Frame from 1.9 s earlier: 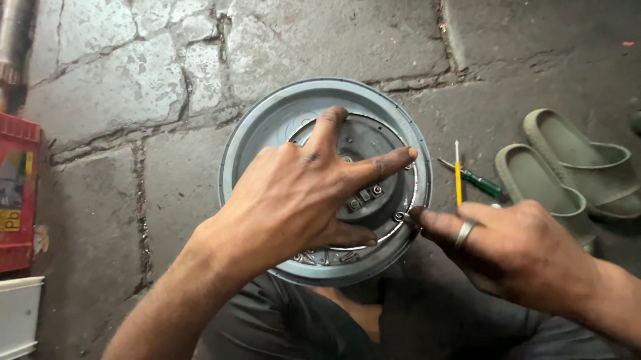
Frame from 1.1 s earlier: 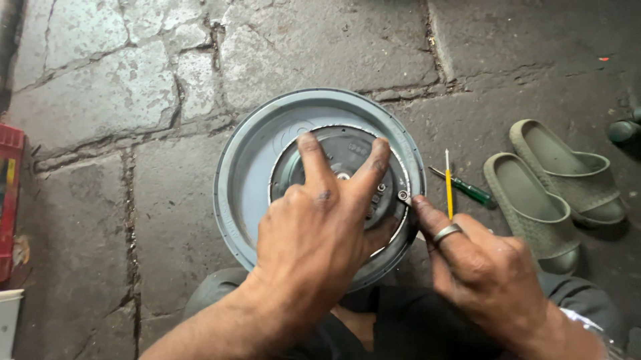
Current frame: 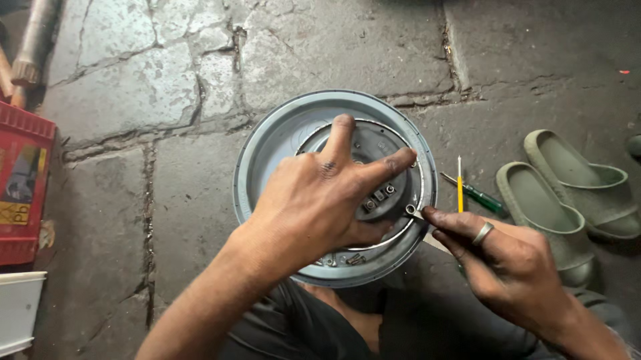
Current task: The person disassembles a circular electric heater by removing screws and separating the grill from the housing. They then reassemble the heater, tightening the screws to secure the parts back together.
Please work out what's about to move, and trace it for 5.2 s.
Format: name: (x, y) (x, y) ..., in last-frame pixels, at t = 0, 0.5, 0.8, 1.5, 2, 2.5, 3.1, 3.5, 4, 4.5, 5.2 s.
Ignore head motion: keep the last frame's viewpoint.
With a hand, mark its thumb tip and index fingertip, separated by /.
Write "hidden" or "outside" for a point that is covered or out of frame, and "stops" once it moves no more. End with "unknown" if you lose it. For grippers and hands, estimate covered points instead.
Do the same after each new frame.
round metal heater with grill: (361, 184) (355, 185) (358, 185) (361, 181) (365, 186) (361, 188) (361, 188) (359, 188) (361, 186) (369, 198) (383, 200)
small silver wrench: (421, 215) (421, 207) (424, 208) (400, 223) (411, 216) (424, 209) (419, 208) (419, 214) (420, 221) (424, 233) (494, 178)
left hand: (392, 241)/(411, 149) (402, 221)/(399, 130) (400, 225)/(403, 134) (356, 237)/(425, 175) (373, 243)/(424, 157) (368, 232)/(413, 156) (369, 235)/(418, 152) (370, 238)/(418, 151) (375, 239)/(413, 152) (382, 246)/(417, 115) (376, 238)/(401, 142)
right hand: (446, 244)/(435, 217) (444, 241)/(433, 209) (443, 234)/(436, 206) (441, 232)/(409, 215) (455, 257)/(447, 240) (410, 223)/(417, 200) (400, 221)/(413, 218) (405, 223)/(417, 186) (432, 235)/(433, 205) (444, 262)/(437, 240) (511, 202)/(502, 176)

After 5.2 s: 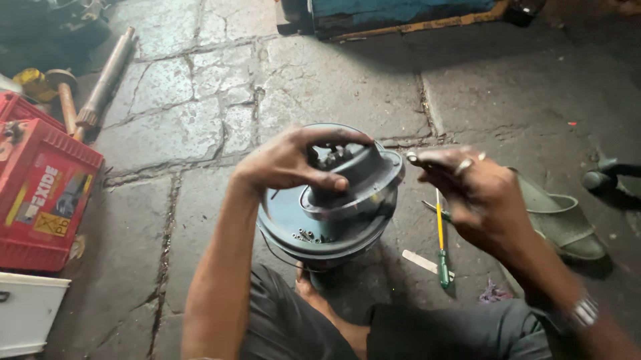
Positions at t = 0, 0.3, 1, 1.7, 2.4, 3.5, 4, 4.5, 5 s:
round metal heater with grill: (351, 178) (338, 167) (330, 129) (341, 141) (336, 133) (332, 129) (340, 135) (348, 147) (326, 140)
small silver wrench: (419, 161) (381, 149) (356, 109) (364, 120) (350, 113) (340, 104) (331, 87) (322, 71) (313, 54)
left hand: (343, 197)/(364, 144) (331, 154)/(344, 101) (352, 146)/(335, 108) (362, 154)/(354, 123) (352, 148)/(346, 114) (346, 153)/(332, 102) (352, 166)/(345, 110) (361, 171)/(352, 145) (321, 126)/(319, 105)
right hand: (432, 177)/(422, 159) (389, 162)/(383, 147) (395, 109)/(363, 103) (401, 94)/(365, 107) (374, 85)/(345, 98) (355, 97)/(336, 91) (376, 105)/(350, 98) (376, 130)/(359, 123) (351, 125)/(344, 116)

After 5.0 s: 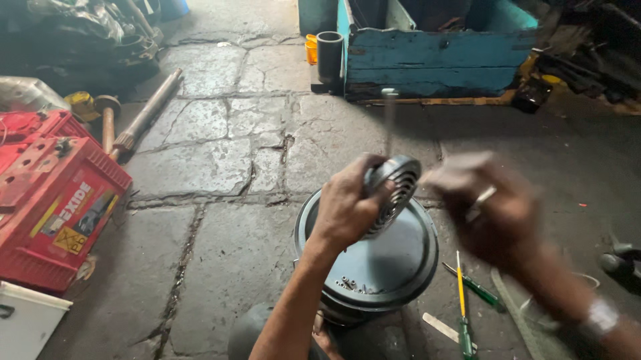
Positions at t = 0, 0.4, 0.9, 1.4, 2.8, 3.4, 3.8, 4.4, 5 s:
round metal heater with grill: (389, 195) (384, 196) (386, 200) (386, 211) (387, 213) stops
small silver wrench: (389, 122) (339, 159) (330, 163) (329, 165) (325, 167) stops
short green-handled screwdriver: hidden (358, 250) (373, 243) (415, 206) (375, 182) (378, 170) (375, 172) (369, 174) (368, 176)
left hand: (388, 183)/(383, 163) (362, 181)/(357, 180) (363, 185)/(356, 184) (381, 187)/(351, 183) (375, 188)/(356, 191) stops
right hand: (429, 187)/(427, 179) (368, 254)/(365, 234) (395, 239)/(391, 235) (413, 213)/(397, 199) (369, 177)/(380, 176) (367, 184)/(375, 176) (366, 176)/(381, 170) (355, 189)/(356, 176) (360, 179)/(371, 169)

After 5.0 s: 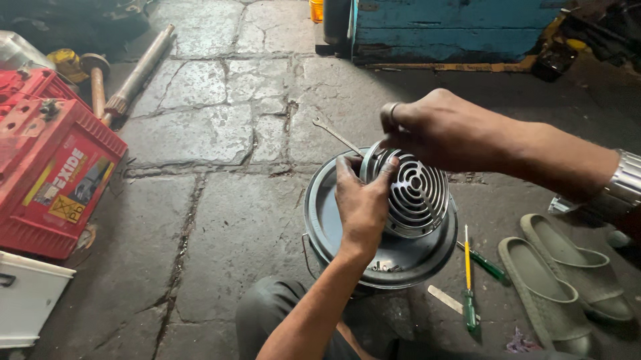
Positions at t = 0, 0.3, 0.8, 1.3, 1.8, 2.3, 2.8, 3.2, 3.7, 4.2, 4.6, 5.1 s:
round metal heater with grill: (405, 190) (405, 190) (405, 191) (405, 191) (405, 191) (405, 190) (406, 191) (419, 202) (421, 202) (424, 203) (432, 210) (436, 212)
small silver wrench: (338, 137) (338, 138) (339, 136) (339, 138) (339, 137) (337, 139) (337, 144) (344, 215) (356, 223) (368, 221) (369, 243) (339, 212)
short green-handled screwdriver: (392, 147) (390, 148) (399, 143) (399, 142) (399, 141) (390, 150) (384, 154) (397, 189) (399, 196) (405, 199) (420, 212) (426, 225)
left hand: (396, 159)/(372, 162) (396, 159)/(371, 162) (394, 159)/(373, 163) (394, 159)/(372, 163) (394, 159)/(371, 164) (394, 158)/(371, 163) (395, 161)/(369, 161) (418, 241)/(396, 213) (356, 259)/(346, 235) (357, 236)/(379, 212) (341, 250)/(364, 234) (342, 219)/(347, 213)
right hand: (382, 149)/(395, 138) (387, 140)/(397, 135) (383, 154)/(383, 146) (390, 145)/(393, 128) (387, 157)/(384, 145) (392, 144)/(397, 124) (393, 156)/(394, 145) (408, 185)/(389, 181) (415, 186)/(399, 186) (424, 196)/(403, 189) (434, 207)/(412, 198) (444, 222)/(429, 217)

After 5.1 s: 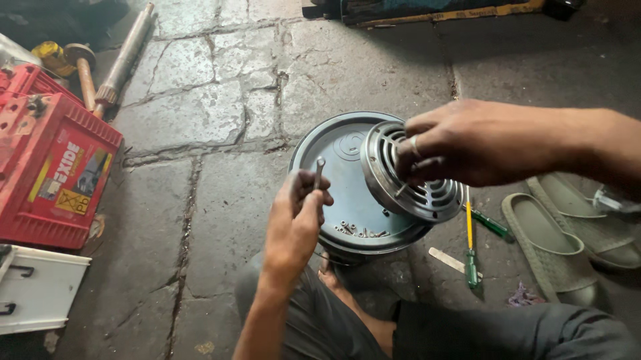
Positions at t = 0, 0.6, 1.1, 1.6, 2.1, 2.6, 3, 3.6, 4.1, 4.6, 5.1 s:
round metal heater with grill: (413, 173) (410, 179) (399, 125) (388, 166) (371, 114) (352, 127) (357, 146) (351, 158) (356, 163) stops
small silver wrench: (317, 182) (375, 182) (386, 208) (395, 232) (368, 203) (339, 173) (315, 148) (321, 230) (329, 230) (341, 237) (335, 234)
short green-handled screwdriver: (404, 187) (426, 191) (509, 211) (545, 239) (506, 236) (367, 212) (421, 118) (314, 109) (319, 109) (322, 107) (325, 106)
left hand: (320, 189)/(326, 182) (395, 183)/(376, 177) (412, 137)/(413, 112) (384, 209)/(394, 195) (372, 104)/(360, 84) (325, 107)/(314, 97) (338, 154)/(330, 143) (328, 200)/(328, 181) (336, 195)/(334, 183) (338, 196)/(341, 190) (329, 198)/(324, 186)
right hand: (421, 183)/(407, 179) (437, 197)/(426, 188) (514, 206)/(500, 202) (554, 229)/(542, 226) (484, 241)/(481, 229) (375, 226)/(368, 202) (402, 121)/(388, 118) (311, 119)/(305, 121) (315, 119)/(309, 121) stops

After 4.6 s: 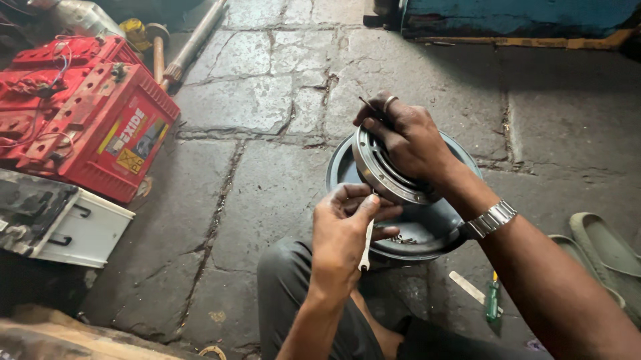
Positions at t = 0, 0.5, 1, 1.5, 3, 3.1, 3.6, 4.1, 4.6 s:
round metal heater with grill: (397, 167) (398, 167) (407, 178) (409, 176) (405, 178) (405, 176) (398, 173) stops
small silver wrench: (369, 234) (363, 231) (364, 243) (364, 242) (363, 242) (366, 244) (368, 242) (383, 247) (388, 254)
short green-handled screwdriver: (374, 110) (377, 110) (389, 124) (393, 123) (390, 119) (389, 120) (383, 115) (380, 117) (374, 124)
left hand: (374, 195)/(377, 190) (365, 196)/(361, 184) (379, 208)/(372, 200) (375, 204)/(374, 195) (375, 202)/(374, 204) (377, 203)/(375, 207) (374, 202)/(374, 205) (377, 209)/(378, 212) (382, 217)/(380, 218)
right hand: (367, 120)/(361, 120) (370, 119)/(362, 119) (384, 132)/(375, 123) (388, 132)/(379, 122) (384, 126)/(383, 124) (384, 127)/(381, 123) (382, 121)/(377, 121) (381, 121)/(376, 122) (372, 131)/(368, 127)

